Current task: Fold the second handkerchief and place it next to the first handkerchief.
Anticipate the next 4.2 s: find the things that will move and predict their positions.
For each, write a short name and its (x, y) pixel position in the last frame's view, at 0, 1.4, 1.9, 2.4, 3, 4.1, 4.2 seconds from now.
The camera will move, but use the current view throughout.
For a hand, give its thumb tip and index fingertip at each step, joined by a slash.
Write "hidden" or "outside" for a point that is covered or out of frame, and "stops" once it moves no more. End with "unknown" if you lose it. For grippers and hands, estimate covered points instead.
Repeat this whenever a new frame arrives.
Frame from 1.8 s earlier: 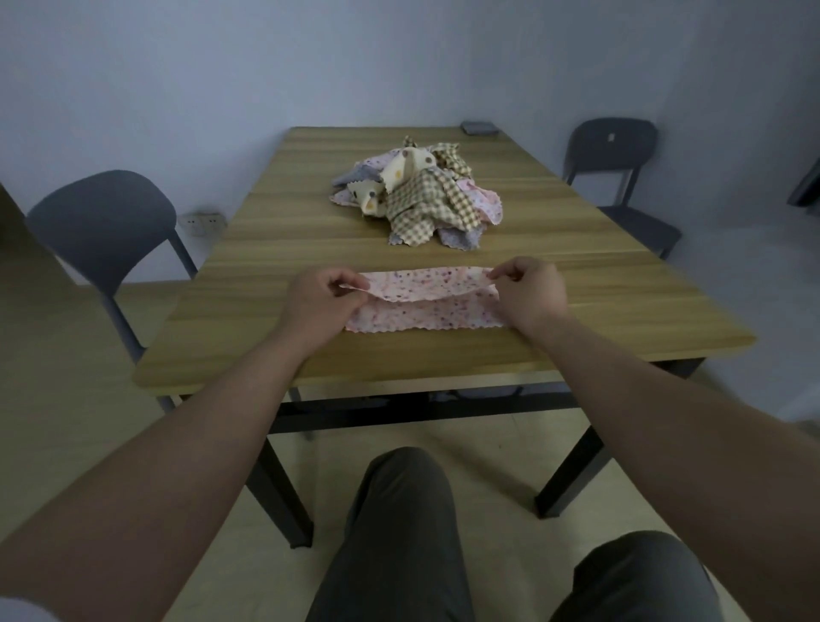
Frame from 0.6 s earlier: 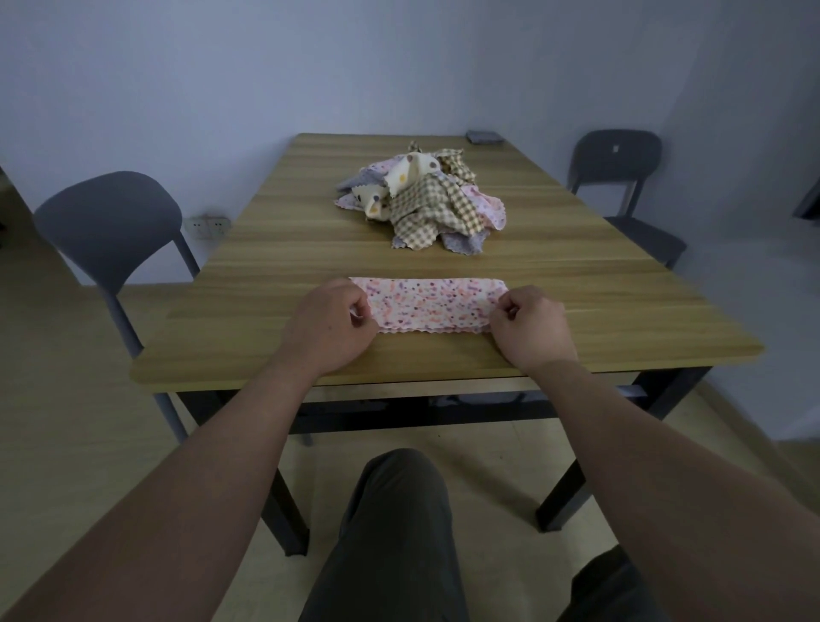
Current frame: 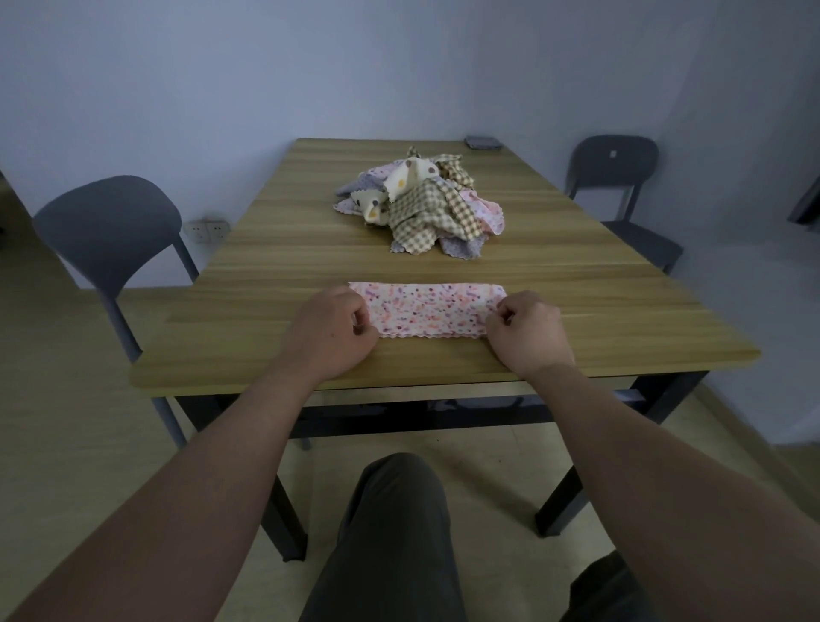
pink floral handkerchief: (429, 310) (437, 312) (437, 307) (444, 304) (473, 303) (388, 325) (386, 324)
left hand: (372, 326)/(365, 330) (413, 305)/(395, 278) (454, 316)/(422, 280) (474, 340)/(426, 283) (495, 311)/(445, 279) (360, 307)/(378, 279) (357, 306)/(380, 279)
right hand: (496, 315)/(501, 329) (470, 299)/(483, 282) (496, 300)/(509, 298) (494, 267)/(497, 266) (539, 285)/(516, 264) (389, 309)/(390, 294) (391, 309)/(389, 300)

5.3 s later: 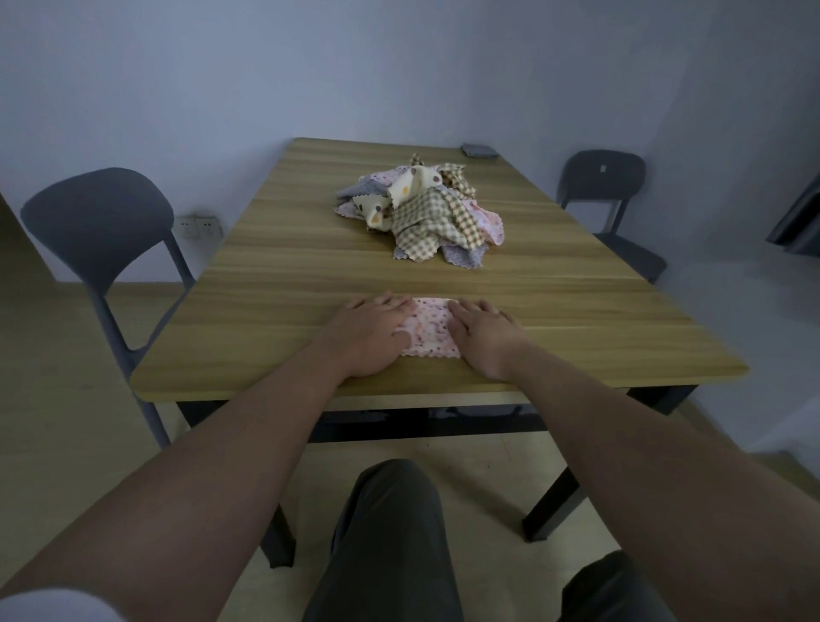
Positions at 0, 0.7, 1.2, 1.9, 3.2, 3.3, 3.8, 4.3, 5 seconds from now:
pink floral handkerchief: (429, 328) (432, 328) (447, 321) (448, 317) (439, 322) (439, 321) (440, 325) (440, 324) (421, 342)
left hand: (404, 327)/(413, 293) (407, 309)/(403, 307) (451, 344)/(440, 334) (441, 322)/(433, 333) (444, 344)/(437, 333) (441, 346)/(435, 334) (439, 339)/(423, 354) (434, 333)/(425, 302) (419, 293)/(416, 295)
right hand: (451, 318)/(451, 300) (485, 332)/(485, 314) (461, 341)/(481, 319) (444, 356)/(442, 332) (463, 358)/(467, 344) (465, 358)/(468, 354) (483, 364)/(475, 347) (464, 359)/(460, 332) (439, 296)/(446, 309)

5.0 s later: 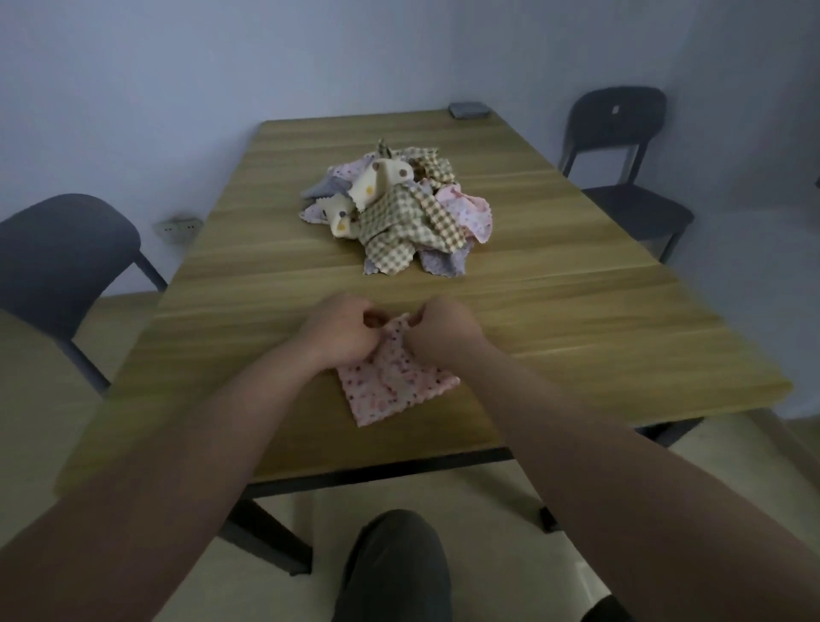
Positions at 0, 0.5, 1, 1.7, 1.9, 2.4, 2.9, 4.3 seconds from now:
pink floral handkerchief: (395, 378) (452, 212) outside outside outside outside (522, 29) (422, 111)
left hand: (388, 323)/(387, 321) (441, 170)/(425, 180) outside outside outside outside (510, 20)/(503, 13) (411, 111)/(402, 103)
right hand: (411, 324)/(420, 338) (475, 168)/(475, 174) outside outside outside outside (542, 25)/(524, 26) (436, 108)/(430, 107)

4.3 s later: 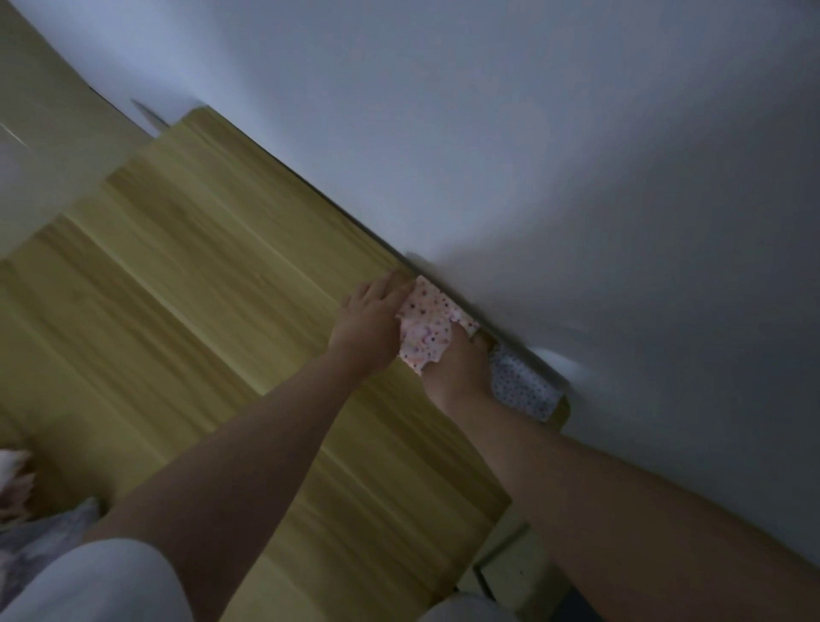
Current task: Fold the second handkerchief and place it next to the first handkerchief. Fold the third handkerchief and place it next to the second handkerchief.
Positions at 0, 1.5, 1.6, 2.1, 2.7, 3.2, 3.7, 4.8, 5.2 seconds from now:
left hand: (392, 322)/(409, 278) outside outside outside outside outside outside outside outside
right hand: (430, 362)/(456, 323) outside outside outside outside outside outside outside outside

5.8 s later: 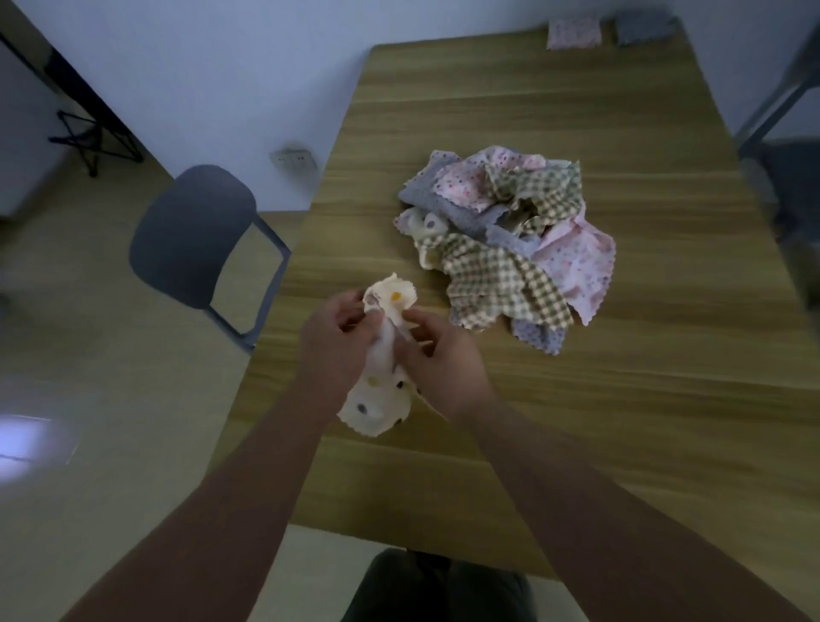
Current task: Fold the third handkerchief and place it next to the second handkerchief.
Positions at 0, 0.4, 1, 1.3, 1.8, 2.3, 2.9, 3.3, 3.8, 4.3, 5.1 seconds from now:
cream polka-dot handkerchief: (383, 359) (380, 383) (423, 425) (417, 450) (435, 489) (437, 524) (449, 428) (452, 424) (451, 416) (452, 413) (461, 441)
left hand: (378, 306)/(376, 302) (361, 361)/(351, 368) (367, 421)/(349, 383) (411, 514)/(399, 470) (361, 542)/(376, 509) (351, 549)/(353, 543) (393, 414)/(386, 410) (389, 409)/(395, 397) (389, 410)/(385, 392) (382, 405)/(386, 389) (367, 435)/(368, 430)
right hand: (398, 328)/(402, 312) (409, 361)/(408, 349) (494, 436)/(513, 394) (449, 502)/(452, 481) (469, 579)/(459, 521) (503, 586)/(501, 562) (513, 430)/(516, 424) (513, 419)/(517, 410) (510, 423)/(517, 407) (528, 420)/(531, 389) (578, 465)/(595, 497)

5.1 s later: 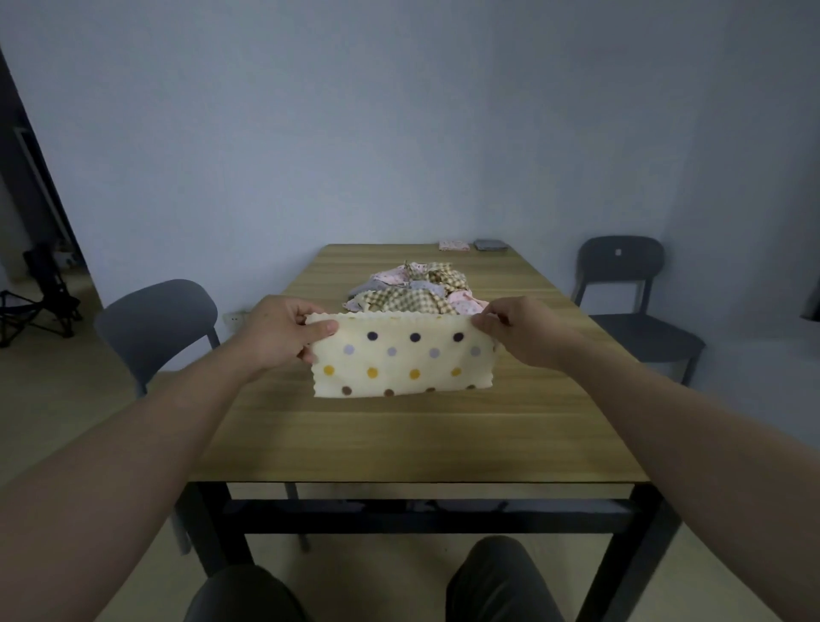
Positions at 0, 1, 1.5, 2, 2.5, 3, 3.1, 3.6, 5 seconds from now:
cream polka-dot handkerchief: (404, 354) (412, 368) (413, 374) (412, 388) (423, 401) (421, 400) (435, 397) (437, 397) (445, 396)
left hand: (336, 325)/(337, 322) (344, 338)/(348, 333) (357, 354)/(360, 341) (357, 409)/(362, 404) (395, 389)/(385, 389) (442, 394)/(431, 368) (443, 395)/(431, 368) (447, 400)/(432, 371) (446, 403)/(440, 373)
right hand: (477, 316)/(493, 339) (492, 330)/(486, 334) (485, 331)/(495, 342) (483, 377)/(475, 375) (479, 375)/(481, 380) (482, 355)/(483, 361) (480, 355)/(480, 362) (471, 369)/(467, 367) (471, 373)/(469, 362)

